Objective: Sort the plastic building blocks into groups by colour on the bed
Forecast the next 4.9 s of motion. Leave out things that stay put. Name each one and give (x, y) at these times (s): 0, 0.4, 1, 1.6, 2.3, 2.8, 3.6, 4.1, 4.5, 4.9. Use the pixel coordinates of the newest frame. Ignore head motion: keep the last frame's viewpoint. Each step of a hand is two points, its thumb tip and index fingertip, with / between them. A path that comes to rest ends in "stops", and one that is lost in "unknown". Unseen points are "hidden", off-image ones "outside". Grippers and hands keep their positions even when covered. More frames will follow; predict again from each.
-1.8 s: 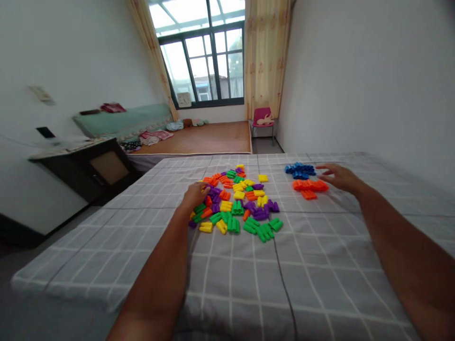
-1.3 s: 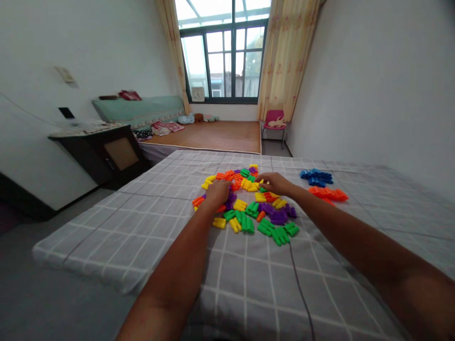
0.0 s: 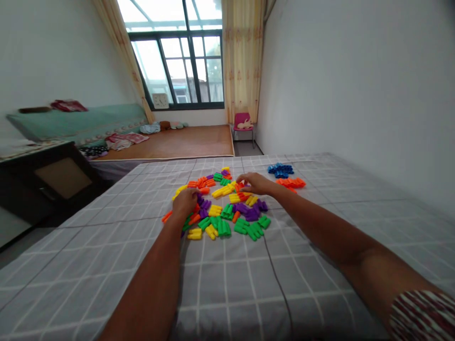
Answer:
orange building block: (240, 187) (295, 179) (309, 182) (307, 186) (307, 186) (307, 186) hidden hidden hidden hidden
orange building block: hidden hidden hidden (211, 183) (208, 186) (240, 190) (268, 175) (308, 179) (304, 181) (309, 184)
right hand: (243, 191)/(238, 184) (297, 183)/(290, 177) (313, 185)/(305, 178) (291, 170)/(284, 165) (212, 189)/(206, 185) (243, 191)/(238, 187) (269, 183)/(267, 175) (311, 182)/(306, 177) (310, 185)/(301, 176) (266, 199)/(263, 194)

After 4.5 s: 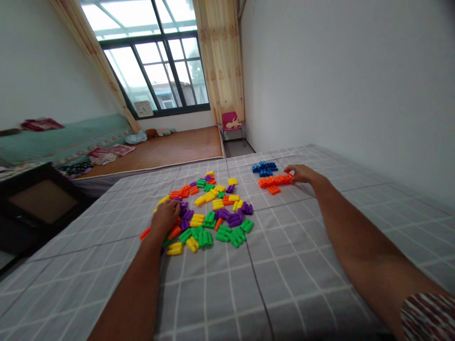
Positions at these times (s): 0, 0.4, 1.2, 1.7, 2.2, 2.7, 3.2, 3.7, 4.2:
orange building block: hidden hidden (185, 193) (182, 199) (187, 200) (242, 174) (283, 181) (302, 172) (288, 196)
left hand: (180, 204)/(183, 204) (181, 205)/(184, 205) (163, 203)/(169, 197) (167, 200)/(173, 195) (184, 199)/(185, 193) (187, 200)/(191, 197) (191, 205)/(194, 202) (193, 206)/(195, 204) (194, 208)/(197, 206)
right hand: (294, 181)/(286, 173) (250, 201)/(247, 196) (186, 196)/(181, 191) (185, 200)/(186, 195) (191, 205)/(188, 198) (245, 179)/(240, 171) (287, 188)/(280, 182) (303, 179)/(299, 173) (285, 195)/(287, 193)

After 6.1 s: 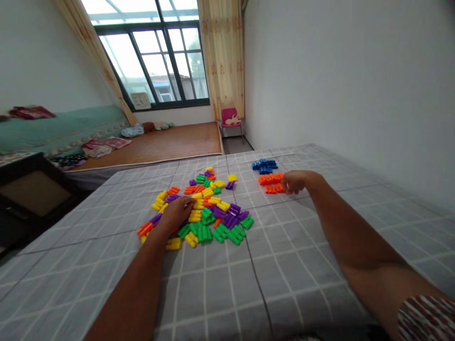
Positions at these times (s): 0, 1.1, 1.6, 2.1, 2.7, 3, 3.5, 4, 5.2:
orange building block: (198, 189) hidden (188, 191) (276, 173) (274, 179) (273, 185) hidden hidden hidden
orange building block: (173, 191) (173, 191) (173, 191) (173, 191) (173, 191) (173, 191) (173, 191) (173, 194) (289, 182)
left hand: (193, 204)/(196, 203) (168, 204)/(170, 196) (167, 205)/(170, 197) (168, 202)/(169, 196) (168, 203)/(168, 196) (168, 204)/(169, 196) (162, 207)/(164, 200) stops
right hand: (289, 196)/(287, 194) (199, 194)/(197, 194) (191, 193)/(185, 189) (276, 170)/(276, 167) (271, 180)/(271, 180) (272, 189)/(269, 186) (242, 192)/(241, 193) (178, 191)/(176, 187) (288, 183)/(294, 184)

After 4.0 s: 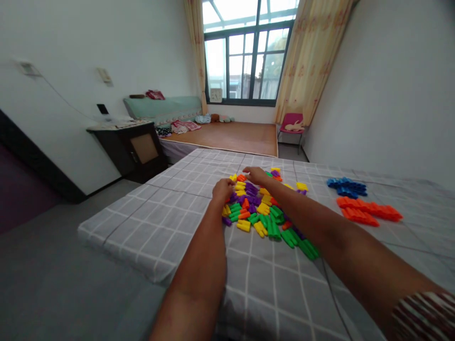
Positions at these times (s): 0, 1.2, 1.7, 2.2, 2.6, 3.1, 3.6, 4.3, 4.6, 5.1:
orange building block: (242, 178) (390, 215) (382, 221) (385, 223) (385, 223) (385, 223) hidden hidden hidden hidden
orange building block: (265, 183) (265, 183) (265, 183) (265, 183) (264, 182) (368, 196) (388, 211) (385, 212) hidden hidden
left hand: (232, 186)/(235, 185) (233, 185)/(233, 183) (236, 182)/(235, 180) (253, 193)/(252, 192) (251, 193)/(251, 192) (251, 191)/(250, 190) (250, 191)/(249, 190) (250, 191)/(251, 191) (242, 185)/(246, 184) (242, 184)/(245, 183)
right hand: (246, 177)/(243, 173) (386, 216)/(396, 220) (380, 217)/(395, 225) (278, 190)/(271, 187) (268, 185)/(262, 184) (368, 192)/(370, 192) (385, 211)/(385, 214) (375, 219)/(386, 218) (308, 207)/(305, 207) (275, 201)/(273, 193)

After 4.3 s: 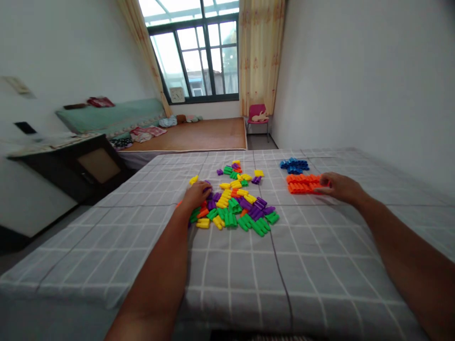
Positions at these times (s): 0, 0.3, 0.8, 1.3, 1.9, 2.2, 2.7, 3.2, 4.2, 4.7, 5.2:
orange building block: (235, 194) (235, 194) (234, 188) (237, 179) (329, 175) (330, 190) (331, 193) (331, 193) (331, 193) hidden hidden
orange building block: hidden hidden hidden hidden hidden hidden hidden (202, 208) (328, 175) (331, 189) (331, 189)
left hand: (211, 190)/(213, 189) (202, 186)/(207, 184) (201, 185)/(205, 183) (231, 190)/(233, 183) (223, 190)/(226, 189) (220, 188)/(223, 187) (188, 191)/(188, 194) (175, 181)/(178, 175) (184, 187)/(186, 183) (183, 187)/(186, 183) (187, 187)/(190, 184)
right hand: (313, 189)/(320, 187) (259, 193)/(257, 193) (234, 194)/(232, 186) (238, 182)/(238, 177) (324, 178)/(327, 176) (328, 188)/(331, 191) (322, 177)/(325, 180) (204, 207)/(200, 206) (330, 177)/(332, 175) (335, 187)/(337, 189) (338, 179)/(338, 179)

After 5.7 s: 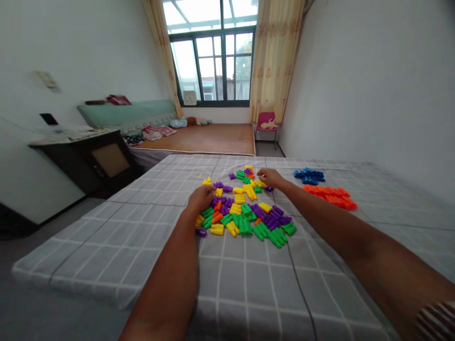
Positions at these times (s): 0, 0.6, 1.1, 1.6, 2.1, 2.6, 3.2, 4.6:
yellow building block: hidden (239, 191) (279, 184) (292, 206) (292, 208) (294, 210) (287, 211) (323, 216)
yellow building block: (218, 192) (219, 192) (220, 191) (208, 185) stops
left hand: (213, 191)/(216, 190) (226, 196)/(232, 193) (227, 191)/(231, 190) (215, 189)/(219, 189) (252, 226)/(256, 208) (239, 190)/(239, 192) (249, 202)/(250, 201) (251, 202)/(257, 201)
right hand: (261, 178)/(259, 177) (240, 194)/(238, 190) (283, 185)/(282, 182) (297, 203)/(293, 203) (293, 215)/(288, 204) (291, 216)/(289, 205) (288, 217)/(285, 205) (326, 221)/(318, 210)

